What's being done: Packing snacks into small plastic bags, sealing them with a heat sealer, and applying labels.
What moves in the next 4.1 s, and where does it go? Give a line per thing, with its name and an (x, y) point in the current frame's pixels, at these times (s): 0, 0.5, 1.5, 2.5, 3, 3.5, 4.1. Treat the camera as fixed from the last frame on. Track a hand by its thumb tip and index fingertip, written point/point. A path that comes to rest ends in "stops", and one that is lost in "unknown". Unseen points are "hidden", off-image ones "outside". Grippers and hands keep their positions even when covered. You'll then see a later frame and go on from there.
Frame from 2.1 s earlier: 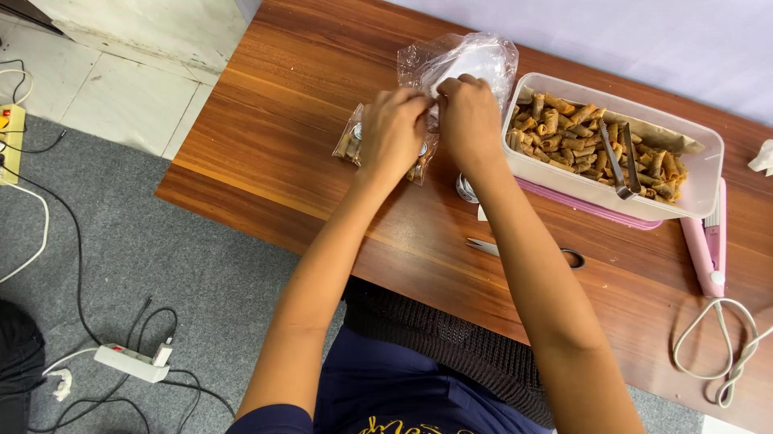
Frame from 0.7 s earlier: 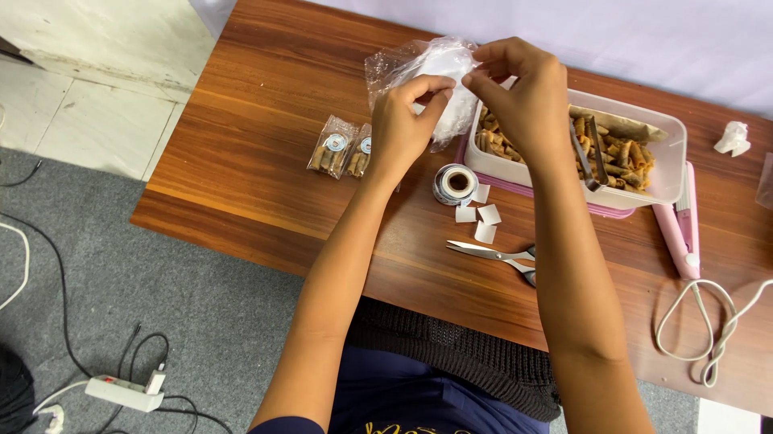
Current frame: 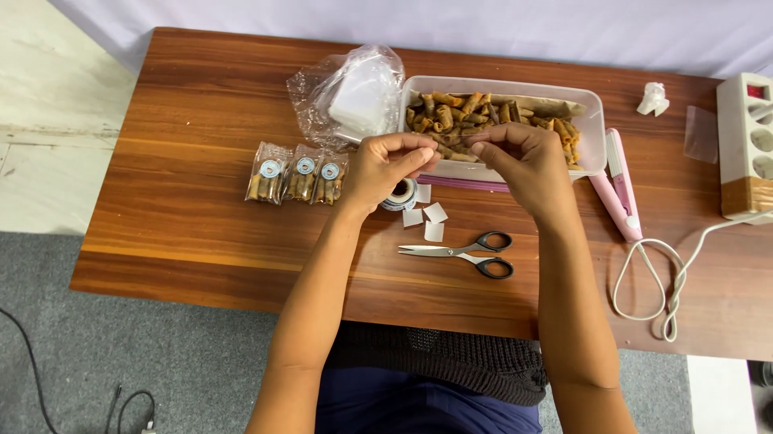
small clear plastic bag: (453, 147) (456, 167) (450, 144) (426, 130) stops
metal tongs: (504, 112) (504, 112) (504, 112) (531, 117) (527, 119) (523, 124) (546, 110)
left hand: (431, 153)/(435, 143) (434, 162)/(438, 153) (417, 155)/(417, 150) (401, 142)/(401, 138) stops
right hand: (473, 145)/(471, 138) (474, 152)/(476, 150) (499, 137)/(500, 141) (539, 129)/(580, 99) (534, 122)/(556, 104) (520, 129)/(538, 109) (566, 111)/(586, 98)

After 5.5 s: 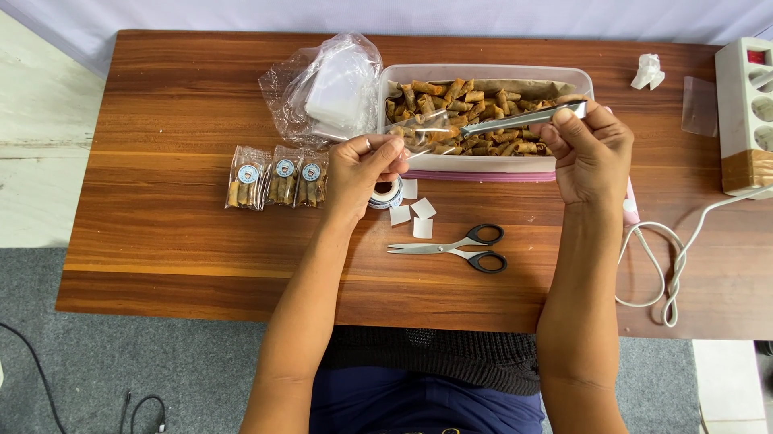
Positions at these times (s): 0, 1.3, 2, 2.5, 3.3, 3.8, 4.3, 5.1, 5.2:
small clear plastic bag: (424, 133) (423, 136) (410, 125) (410, 124) (410, 124) (410, 124) (409, 121) stops
metal tongs: (523, 119) (479, 132) (527, 105) (547, 104) (571, 113) (574, 101) (533, 101) (498, 108) (492, 108)
orange-brown snack roll: (449, 133) (406, 157) (396, 145) (396, 146) (396, 145) (396, 146) (397, 146) (396, 142) (394, 140)
golden snack roll: hidden hidden hidden hidden hidden (497, 109) (456, 107) (421, 117) (415, 118)
left hand: (398, 146)/(401, 141) (403, 147)/(403, 137) (389, 138)/(387, 129) (389, 140)/(388, 132) (389, 141)/(389, 133) (389, 141)/(389, 132) (391, 140)/(388, 130) (387, 136)/(386, 128) (385, 136)/(383, 126)
right hand: (558, 112)/(561, 107) (511, 122)/(518, 108) (551, 99)/(565, 87) (567, 101)/(575, 99) (591, 112)/(594, 118) (601, 98)/(607, 101) (574, 99)/(578, 95) (538, 108)/(544, 100) (531, 111)/(539, 103)

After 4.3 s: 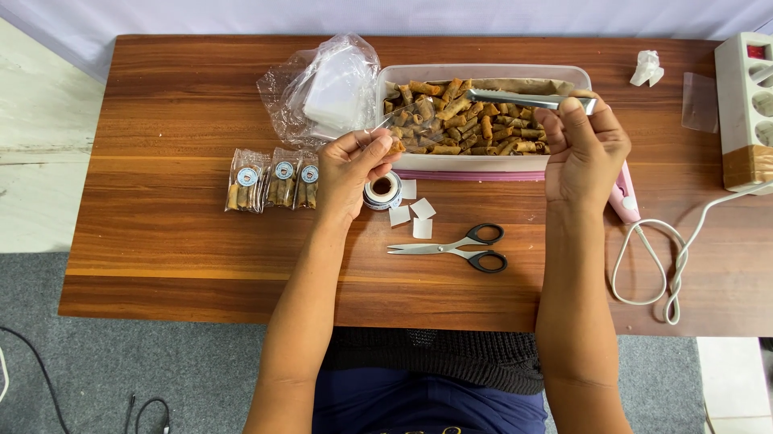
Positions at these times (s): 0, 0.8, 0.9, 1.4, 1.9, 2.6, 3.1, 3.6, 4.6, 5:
metal tongs: (531, 100) (497, 107) (490, 108) (465, 118) (462, 120) (474, 116) (547, 95) (536, 98) (561, 97) (534, 100)
golden snack roll: (454, 107) (419, 117) (413, 119) (396, 124) (391, 124) stops
right hand: (573, 97)/(576, 93) (536, 107)/(542, 99) (530, 110)/(537, 102) (501, 122)/(510, 110) (496, 122)/(505, 113) (516, 117)/(524, 103) (572, 94)/(582, 94) (546, 97)/(555, 91) (573, 92)/(586, 96) (541, 101)/(551, 102)

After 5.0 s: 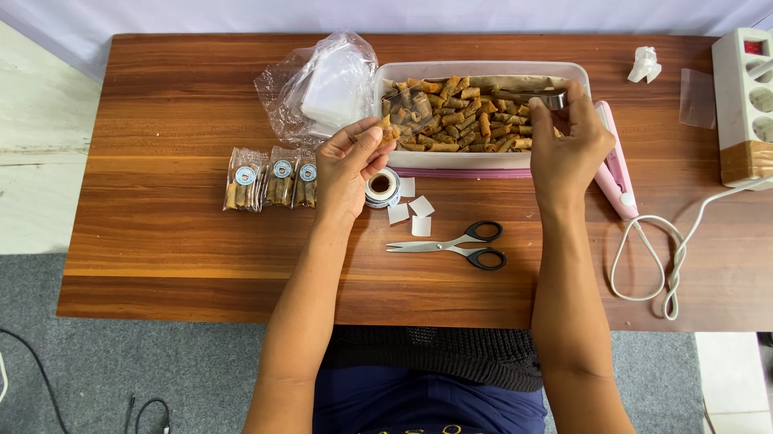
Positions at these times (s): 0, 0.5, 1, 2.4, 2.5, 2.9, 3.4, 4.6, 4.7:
metal tongs: (531, 98) (567, 102) (561, 94) (528, 93) (527, 93) (521, 99) (514, 110) (536, 105) (534, 108)
right hand: (538, 98)/(548, 99) (582, 98)/(591, 108) (578, 92)/(593, 91) (535, 93)/(543, 96) (535, 89)/(543, 92) (539, 94)/(544, 91) (528, 112)/(541, 94) (569, 101)/(577, 94) (566, 103)/(573, 93)

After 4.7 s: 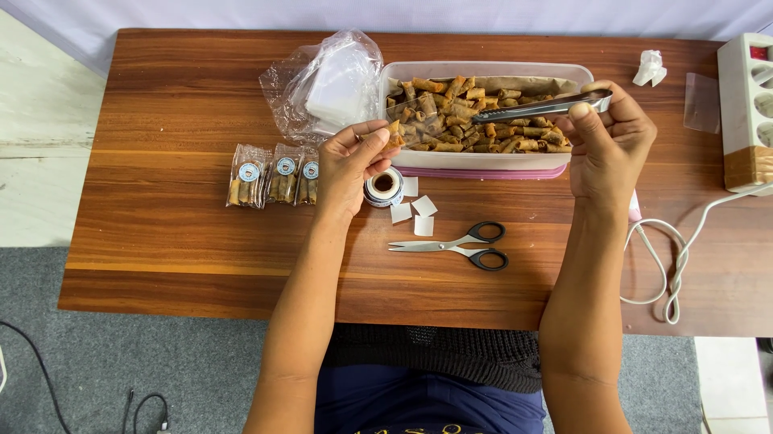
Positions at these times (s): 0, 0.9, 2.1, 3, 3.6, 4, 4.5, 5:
small clear plastic bag: (411, 119) (417, 132) (412, 140) (411, 140) (402, 129) (397, 122) stops
metal tongs: (541, 107) (517, 117) (492, 123) (486, 121) (507, 111) (518, 107) (507, 123) (522, 103)
orange-brown snack roll: (396, 141) (402, 151) (407, 159) (407, 154) (399, 144) (393, 140) stops
golden snack roll: (394, 128) (402, 135) (407, 148) (406, 142) (395, 133) (390, 129) stops
brown snack roll: (458, 122) (440, 127) (409, 135) (394, 135) (380, 129) (374, 126) stops
left hand: (387, 136)/(385, 125) (395, 144)/(394, 133) (406, 150)/(405, 135) (406, 147)/(403, 133) (393, 138)/(390, 125) (386, 136)/(383, 116) (387, 134)/(381, 118) (389, 134)/(383, 124)
right hand: (573, 103)/(580, 94) (550, 111)/(556, 97) (529, 115)/(540, 99) (523, 114)/(532, 101) (549, 107)/(559, 94) (531, 111)/(544, 91) (493, 132)/(505, 110) (544, 106)/(560, 88)

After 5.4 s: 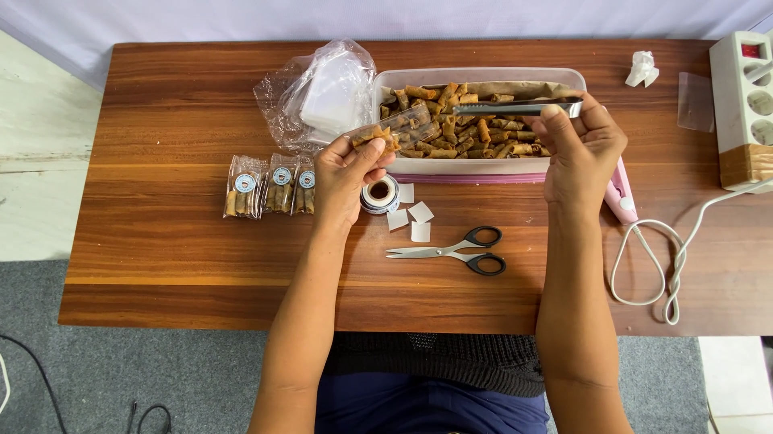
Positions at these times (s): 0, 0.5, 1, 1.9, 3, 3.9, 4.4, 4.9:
small clear plastic bag: (393, 128) (393, 129) (394, 129) (398, 133) (404, 160) (394, 130) (404, 144) (404, 164)
metal tongs: (515, 110) (498, 115) (496, 124) (497, 113) (474, 140) (464, 128) (481, 134) (481, 145)
orange-brown snack roll: (388, 146) (389, 147) (389, 146) (393, 148) (402, 172) (389, 150) (398, 163) (403, 176)
golden snack roll: (384, 137) (385, 138) (386, 138) (388, 140) (400, 163) (387, 142) (397, 154) (403, 167)
brown snack roll: (368, 134) (369, 135) (370, 134) (373, 138) (385, 153) (371, 136) (380, 146) (387, 156)
fried snack roll: hidden hidden hidden (428, 134) (408, 156) (394, 137) (407, 149) (416, 165)
left hand: (383, 143)/(377, 136) (384, 143)/(378, 136) (384, 144)/(378, 135) (387, 146)/(381, 138) (401, 160)/(399, 148) (383, 144)/(380, 130) (396, 154)/(394, 138) (405, 166)/(403, 149)
right hand: (547, 103)/(559, 94) (522, 115)/(542, 100) (495, 129)/(510, 108) (535, 108)/(541, 100) (503, 140)/(520, 116) (499, 128)/(511, 116) (513, 124)/(527, 108) (508, 133)/(520, 115)

